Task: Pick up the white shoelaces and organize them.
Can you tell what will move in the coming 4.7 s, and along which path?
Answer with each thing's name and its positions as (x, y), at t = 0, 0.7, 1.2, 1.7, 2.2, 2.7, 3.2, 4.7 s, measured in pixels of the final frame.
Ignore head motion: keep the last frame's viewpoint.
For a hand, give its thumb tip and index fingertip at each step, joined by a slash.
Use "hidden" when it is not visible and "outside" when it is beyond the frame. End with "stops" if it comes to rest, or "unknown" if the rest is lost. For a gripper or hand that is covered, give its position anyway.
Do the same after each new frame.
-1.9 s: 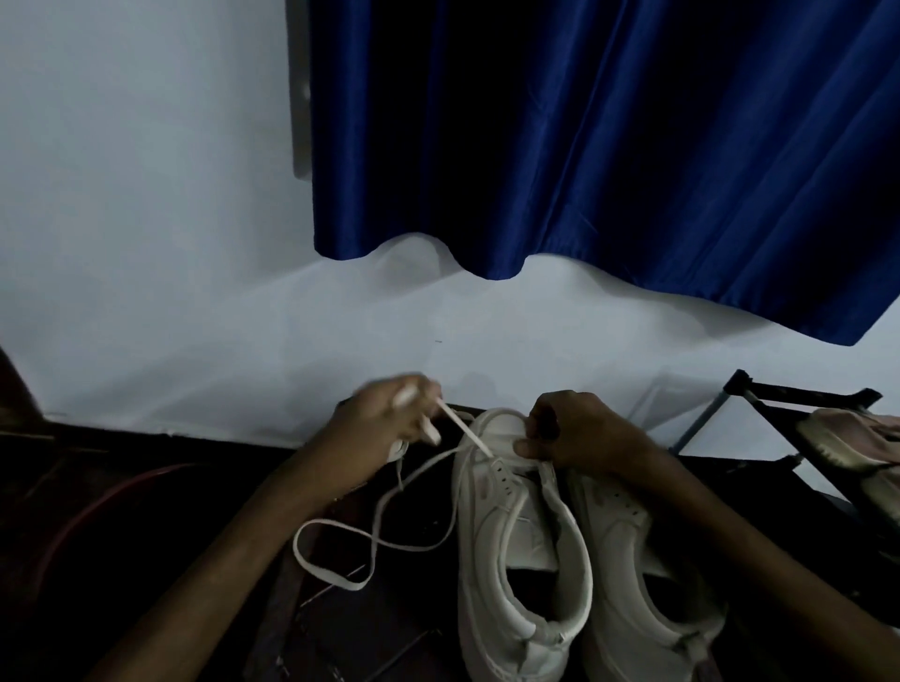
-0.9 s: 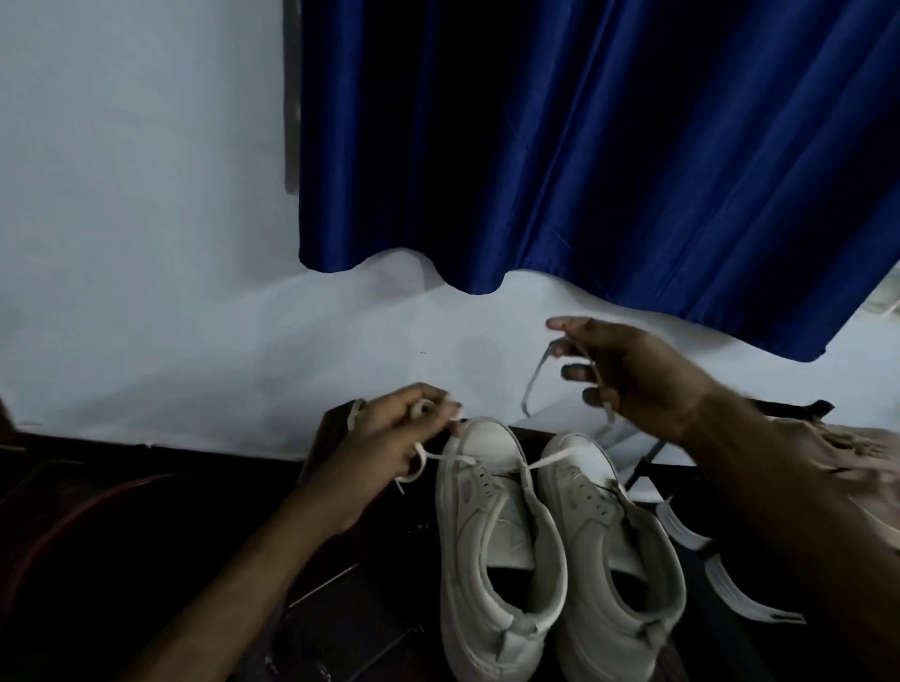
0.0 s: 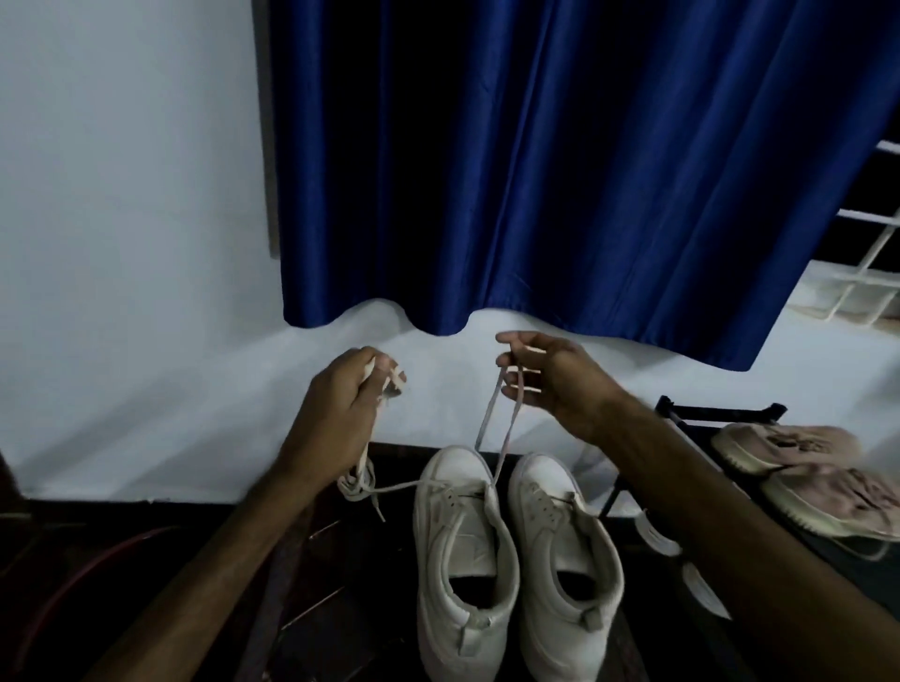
long white shoelace: (447, 485) (610, 278) (407, 555) (407, 513) (445, 352) (495, 62) (393, 272) (388, 398)
left hand: (382, 358)/(400, 378) outside (406, 339)/(423, 379) (395, 272)/(429, 299) outside outside outside (462, 27)/(496, 70)
right hand: (514, 347)/(495, 342) outside (507, 485)/(496, 474) (542, 466)/(543, 446) (598, 186)/(574, 160) outside outside (607, 119)/(594, 107)

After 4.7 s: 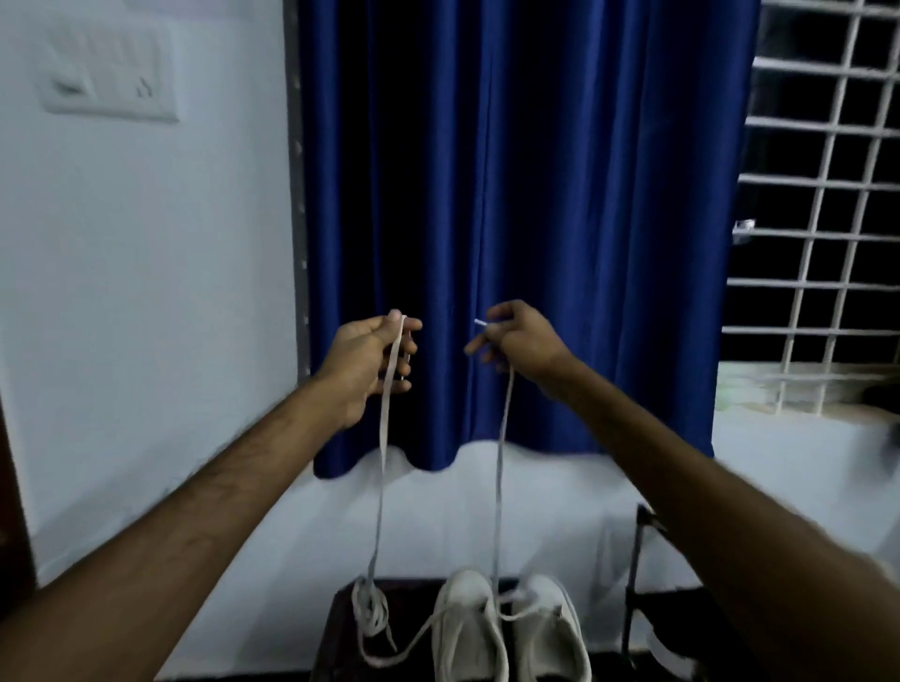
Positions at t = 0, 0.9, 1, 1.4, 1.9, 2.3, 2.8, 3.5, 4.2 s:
long white shoelace: (381, 513) (396, 421) (354, 493) (409, 619) (403, 618) (373, 510) (410, 269) (372, 524) (407, 623)
left hand: (402, 313)/(422, 327) (391, 152)/(412, 159) (386, 258)/(404, 263) (415, 431)/(431, 433) (407, 450)/(422, 448) (403, 368)/(418, 370) (430, 40)/(437, 57) (400, 300)/(408, 307) (410, 521)/(415, 525)
right hand: (493, 329)/(486, 323) (535, 193)/(520, 175) (521, 328)/(502, 339) (496, 574)/(498, 571) (494, 576)/(483, 577) (479, 391)/(472, 395) (465, 73)/(449, 75) (499, 430)/(485, 439) (485, 573)/(483, 574)

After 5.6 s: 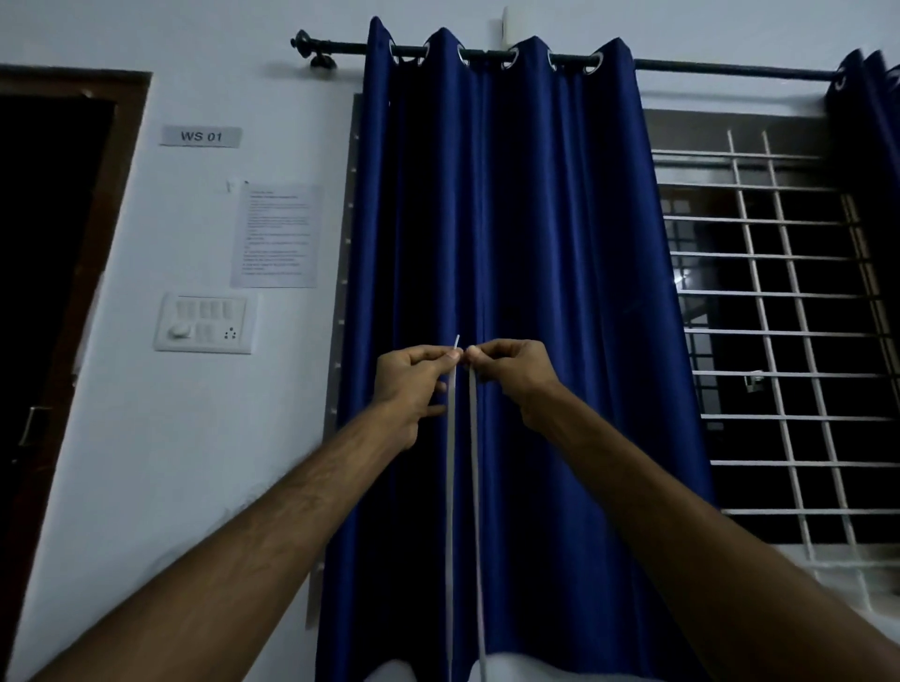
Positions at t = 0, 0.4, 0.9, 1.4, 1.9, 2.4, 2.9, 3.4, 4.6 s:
long white shoelace: (450, 513) outside outside outside outside (407, 679) (427, 488) (447, 504) (449, 523)
left hand: (458, 352)/(461, 351) (430, 439)/(434, 439) outside outside outside (423, 490)/(428, 491) (434, 338)/(439, 338) (446, 350)/(448, 350) (459, 342)/(457, 343)
right hand: (470, 351)/(466, 359) (491, 466)/(488, 470) outside outside outside (447, 468)/(443, 475) (448, 340)/(442, 344) (474, 338)/(471, 341) (473, 336)/(471, 335)

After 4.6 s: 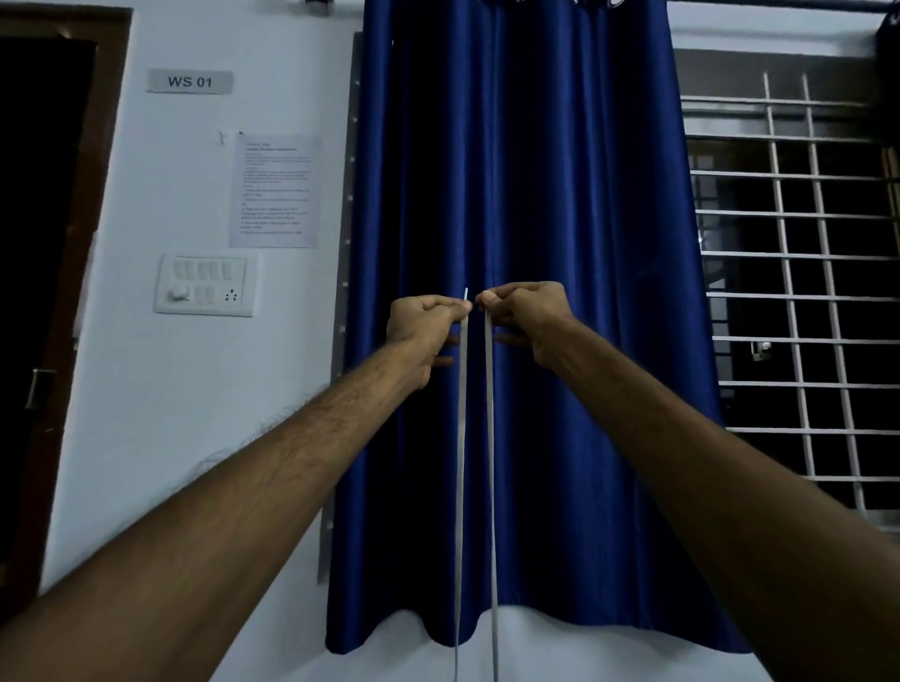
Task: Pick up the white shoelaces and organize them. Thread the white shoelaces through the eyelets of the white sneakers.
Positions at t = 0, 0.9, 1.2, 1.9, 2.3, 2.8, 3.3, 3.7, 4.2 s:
long white shoelace: (460, 492) outside outside outside outside outside outside outside outside
left hand: (470, 304)/(468, 306) (401, 586)/(409, 584) outside outside outside outside outside outside outside
right hand: (486, 298)/(483, 298) (484, 533)/(489, 542) outside outside outside outside outside outside outside

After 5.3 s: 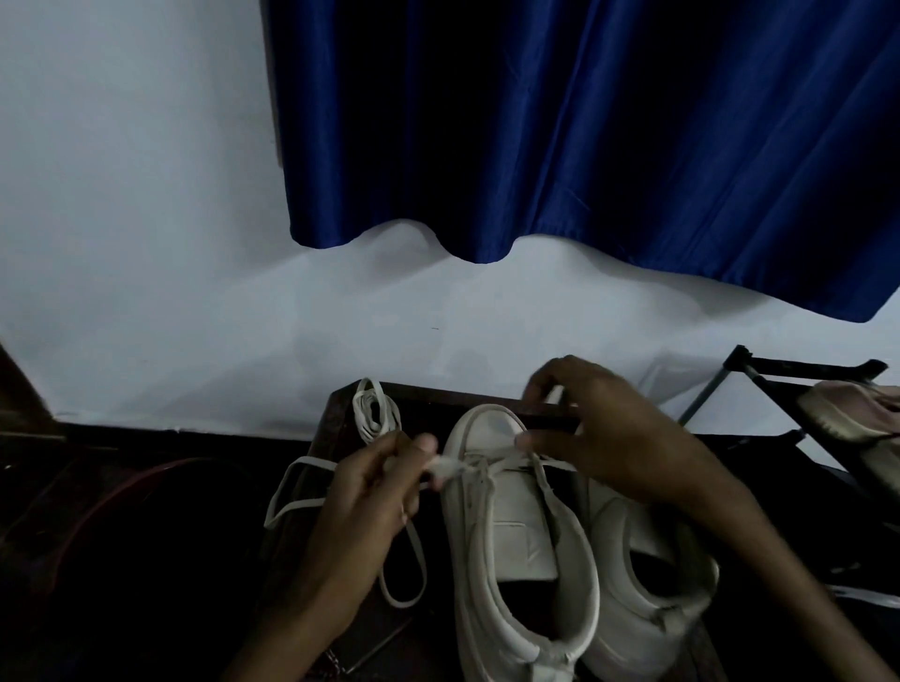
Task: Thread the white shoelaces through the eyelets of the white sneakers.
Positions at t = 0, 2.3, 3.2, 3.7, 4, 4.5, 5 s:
long white shoelace: (457, 467) (370, 498) (482, 456) (382, 459) (482, 466) (503, 477) (506, 472)
left hand: (433, 437)/(435, 470) (411, 595)/(371, 624) (479, 382)/(497, 400) (505, 425)/(508, 439) (535, 459)/(531, 461) (549, 473)/(540, 476) (551, 467)/(539, 467)
right hand: (514, 447)/(526, 410) (395, 409)/(376, 407) (493, 395)/(501, 379) (512, 478)/(539, 460) (541, 473)/(553, 446) (574, 479)/(568, 444) (570, 467)/(551, 446)

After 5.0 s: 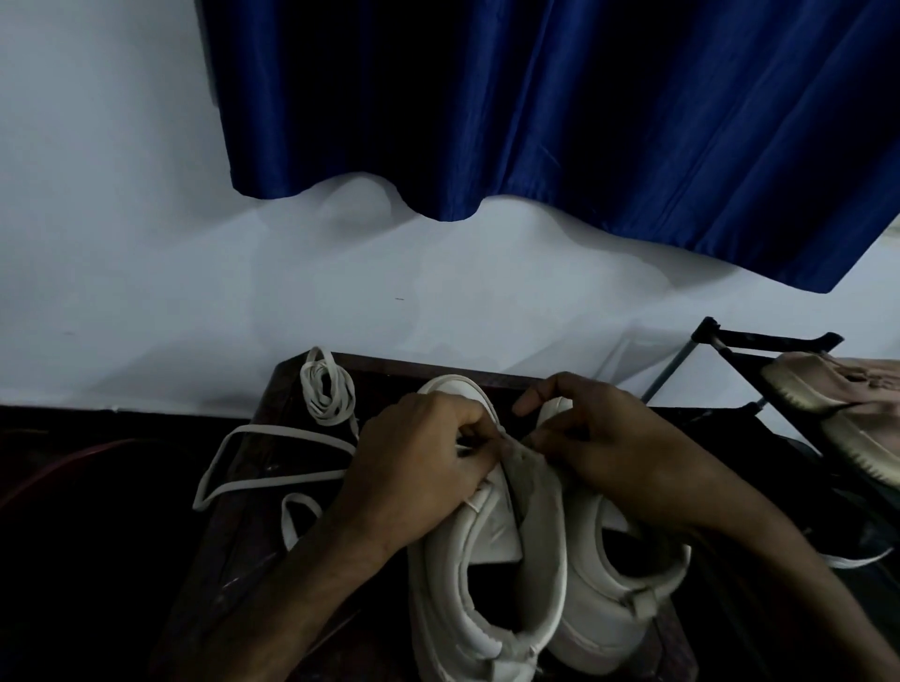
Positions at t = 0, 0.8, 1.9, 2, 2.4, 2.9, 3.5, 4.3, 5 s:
long white shoelace: (467, 447) (530, 457) (521, 456) (522, 458) (519, 456) (498, 460) (525, 453) (519, 458) (507, 455)
white sneaker: (488, 534) (466, 547) stops
left hand: (515, 440)/(502, 441) (512, 480)/(505, 453) (514, 494)/(517, 458) (508, 490)/(510, 458) (511, 491)/(515, 459) (514, 492)/(503, 471) (513, 487)/(516, 449) (508, 492)/(499, 467) (516, 467)/(483, 409)
right hand: (536, 440)/(516, 418) (592, 452)/(599, 455) (593, 448)/(599, 449) (608, 448)/(612, 443) (539, 454)/(562, 462) (509, 444)/(524, 446) (582, 435)/(600, 430) (551, 438)/(557, 429) (503, 434)/(525, 424)

